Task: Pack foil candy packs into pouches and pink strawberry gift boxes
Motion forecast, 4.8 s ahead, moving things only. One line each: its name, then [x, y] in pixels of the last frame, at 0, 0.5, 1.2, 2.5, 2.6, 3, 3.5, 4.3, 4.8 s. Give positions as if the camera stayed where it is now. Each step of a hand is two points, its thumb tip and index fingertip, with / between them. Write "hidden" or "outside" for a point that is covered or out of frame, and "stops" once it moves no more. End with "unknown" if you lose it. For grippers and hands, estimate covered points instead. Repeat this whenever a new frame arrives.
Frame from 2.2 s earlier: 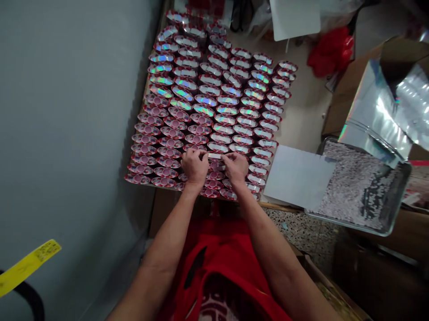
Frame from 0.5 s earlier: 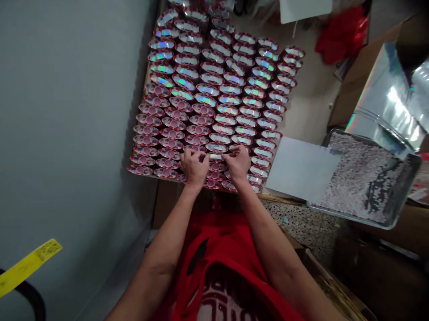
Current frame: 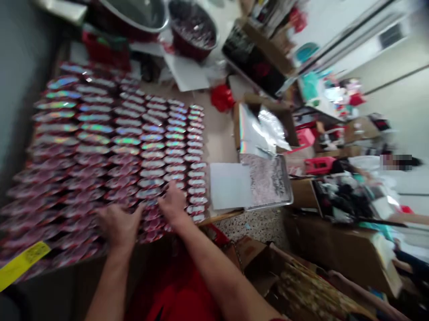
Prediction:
holographic sticker strip: hidden hidden hidden [255, 186] [252, 189] [232, 206] [197, 226] [164, 246] [158, 212]
left hand: [146, 202]/[133, 207] [170, 185]/[164, 189] [239, 163]/[239, 165] [252, 185]/[245, 187] [250, 190]/[242, 192] [230, 203]/[222, 207] [198, 232]/[184, 236] [151, 245]/[149, 253] [147, 214]/[146, 216]
right hand: [165, 197]/[168, 188] [191, 200]/[193, 198] [248, 167]/[244, 164] [261, 188]/[263, 187] [256, 191]/[259, 188] [235, 211]/[236, 198] [213, 235]/[200, 206] [174, 239]/[178, 244] [168, 206]/[170, 208]

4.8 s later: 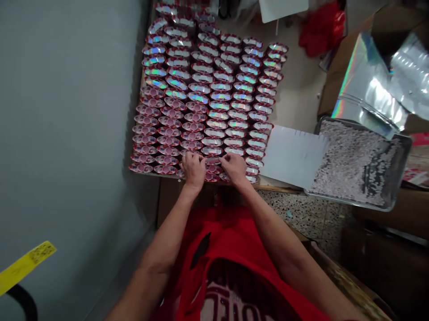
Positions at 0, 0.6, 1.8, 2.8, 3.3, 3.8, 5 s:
holographic sticker strip: hidden hidden [222, 166] [212, 172] [212, 169] [211, 169] [216, 158]
left hand: [205, 159]/[203, 161] [205, 160]/[204, 161] [213, 170]/[210, 172] [206, 170]/[204, 172] [205, 167]/[203, 169] [205, 167]/[203, 170] [215, 155]/[205, 156]
right hand: [221, 158]/[222, 161] [221, 159]/[222, 162] [221, 153]/[225, 156] [218, 168]/[225, 167] [219, 168]/[224, 163] [218, 168]/[223, 164] [251, 167]/[253, 166]

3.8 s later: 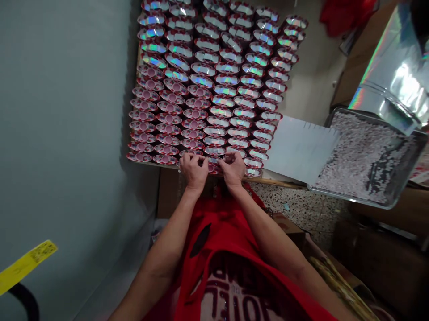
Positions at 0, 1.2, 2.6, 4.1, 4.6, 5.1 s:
holographic sticker sheet: [301, 150] [301, 150] [330, 153] [307, 155] [287, 141] [281, 124]
holographic sticker strip: [213, 160] [218, 149] hidden hidden hidden hidden
left hand: [206, 159]/[204, 161] [217, 146]/[207, 147] [327, 145]/[313, 137] [323, 116]/[303, 123] [284, 109]/[267, 117] [260, 110]/[254, 114]
right hand: [220, 160]/[225, 155] [255, 160]/[257, 158] [363, 162]/[353, 154] [329, 145]/[322, 148] [314, 116]/[307, 122] [256, 112]/[247, 105]

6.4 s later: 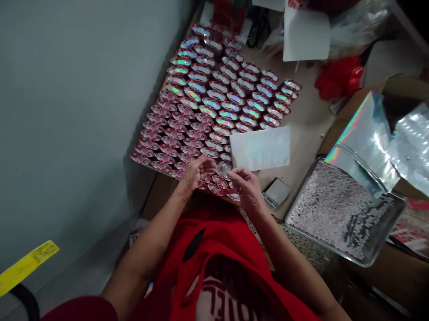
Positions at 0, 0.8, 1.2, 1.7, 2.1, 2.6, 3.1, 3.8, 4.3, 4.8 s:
holographic sticker strip: [223, 169] [198, 194] [199, 186] [198, 184] [198, 184] [196, 183] [196, 183] [196, 183] hidden hidden
holographic sticker strip: hidden [200, 217] hidden hidden hidden hidden hidden [181, 190] [178, 177] [177, 176]
left hand: [206, 151]/[212, 162] [191, 190]/[191, 191] [191, 182]/[191, 183] [191, 181]/[191, 181] [191, 180]/[185, 179] [181, 189]/[185, 193] [182, 200]/[184, 198] [178, 191]/[178, 193] [172, 175]/[171, 176] [172, 174]/[171, 175]
right hand: [228, 171]/[231, 175] [203, 194]/[206, 198] unknown

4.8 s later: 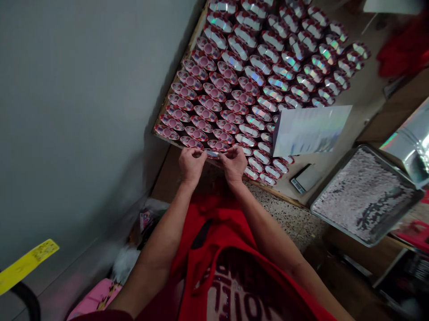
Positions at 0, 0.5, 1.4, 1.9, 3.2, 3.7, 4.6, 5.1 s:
holographic sticker strip: hidden hidden hidden hidden [316, 126] [300, 133] [219, 145] [219, 145]
left hand: [204, 152]/[203, 154] [204, 150]/[197, 152] [285, 114]/[278, 110] [288, 113]/[286, 112] [285, 108]/[281, 99] [281, 117]/[274, 127] [211, 141]/[209, 143] [211, 141]/[209, 143]
right hand: [220, 153]/[228, 152] [221, 154]/[227, 151] [309, 118]/[307, 107] [295, 119]/[291, 105] [318, 130]/[316, 133] [318, 131]/[306, 139] [228, 146]/[226, 150] [226, 145]/[226, 150]

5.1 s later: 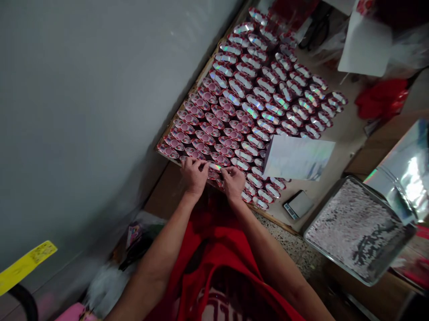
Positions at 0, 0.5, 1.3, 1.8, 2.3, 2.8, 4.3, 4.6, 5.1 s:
holographic sticker sheet: [298, 158] [298, 158] [298, 158] [298, 158] [298, 158] [298, 158] [300, 157] [296, 160] [310, 159]
holographic sticker strip: [215, 167] [214, 167] [208, 175] hidden hidden hidden hidden hidden hidden
holographic sticker strip: hidden hidden [223, 179] [219, 166] [220, 160] [221, 159] hidden hidden hidden
left hand: [209, 163]/[207, 164] [208, 161]/[199, 157] [215, 182]/[212, 182] [211, 162]/[210, 165] [212, 154]/[211, 156] [213, 155]/[212, 156] [289, 140]/[289, 135] [286, 141]/[286, 143] [290, 137]/[290, 133]
right hand: [222, 168]/[222, 171] [221, 168]/[228, 170] [222, 165]/[229, 170] [228, 166]/[236, 167] [227, 160]/[235, 160] [228, 160]/[235, 160] [306, 147]/[302, 137] [295, 150]/[292, 139] [328, 166]/[323, 170]

